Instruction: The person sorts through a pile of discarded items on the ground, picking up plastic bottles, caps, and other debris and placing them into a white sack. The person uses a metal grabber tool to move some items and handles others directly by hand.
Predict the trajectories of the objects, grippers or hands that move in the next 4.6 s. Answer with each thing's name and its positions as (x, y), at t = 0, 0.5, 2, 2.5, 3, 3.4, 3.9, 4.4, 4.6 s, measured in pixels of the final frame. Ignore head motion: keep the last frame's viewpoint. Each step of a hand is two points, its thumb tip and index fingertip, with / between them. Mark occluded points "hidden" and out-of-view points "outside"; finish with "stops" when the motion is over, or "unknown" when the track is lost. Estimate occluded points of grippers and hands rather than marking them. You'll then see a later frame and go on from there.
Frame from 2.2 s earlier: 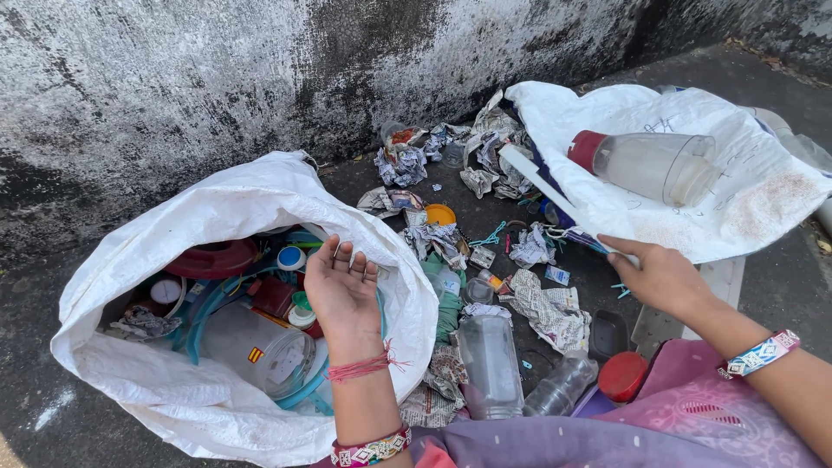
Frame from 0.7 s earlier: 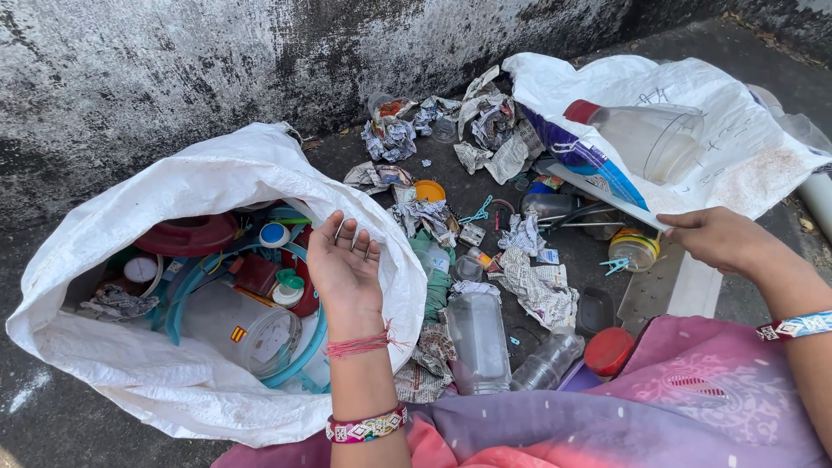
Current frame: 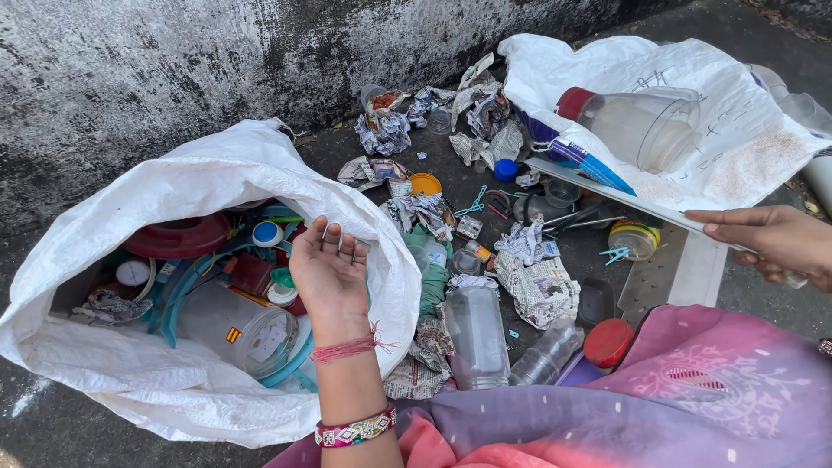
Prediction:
long white plastic strip: (650, 208) (605, 259) (617, 222) (628, 217) (655, 220) (644, 214) (621, 200) (580, 194) (557, 195)
crumpled red-printed paper scrap: hidden (528, 171) (528, 171) (524, 184) (407, 173) stops
right hand: (712, 236)/(697, 229) (680, 267)/(665, 262) (665, 240)/(655, 223) (656, 236)/(643, 217) (693, 241)/(686, 220) (677, 240)/(671, 219) (650, 222)/(645, 206) (605, 212)/(600, 195) (571, 216)/(567, 195)

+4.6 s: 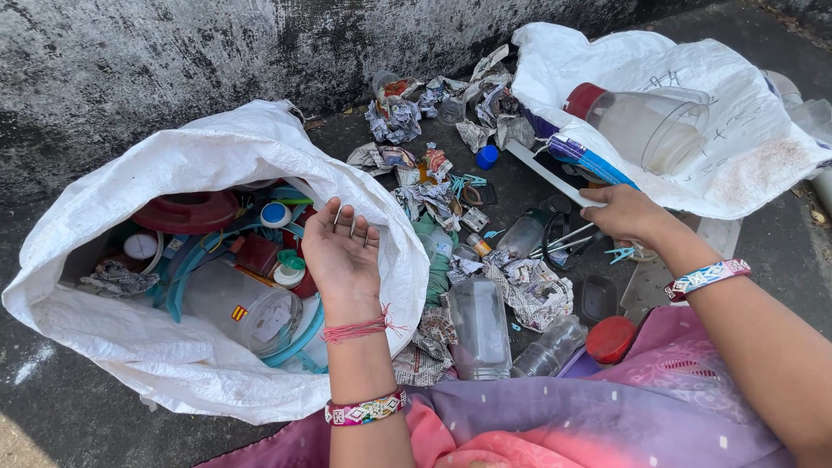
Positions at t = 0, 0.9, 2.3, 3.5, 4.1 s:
long white plastic strip: (572, 192) (556, 210) stops
small silvery rectangular piece: (474, 218) (474, 218) (344, 243) (251, 253) (251, 253)
left hand: (324, 211)/(336, 203) (323, 216)/(336, 210) (304, 232)/(316, 224) (316, 231)/(325, 221) (331, 232)/(332, 218)
right hand: (584, 214)/(581, 194) (511, 224)/(511, 207) (378, 247)/(365, 230) (392, 237)/(380, 226) (494, 243)/(496, 229)

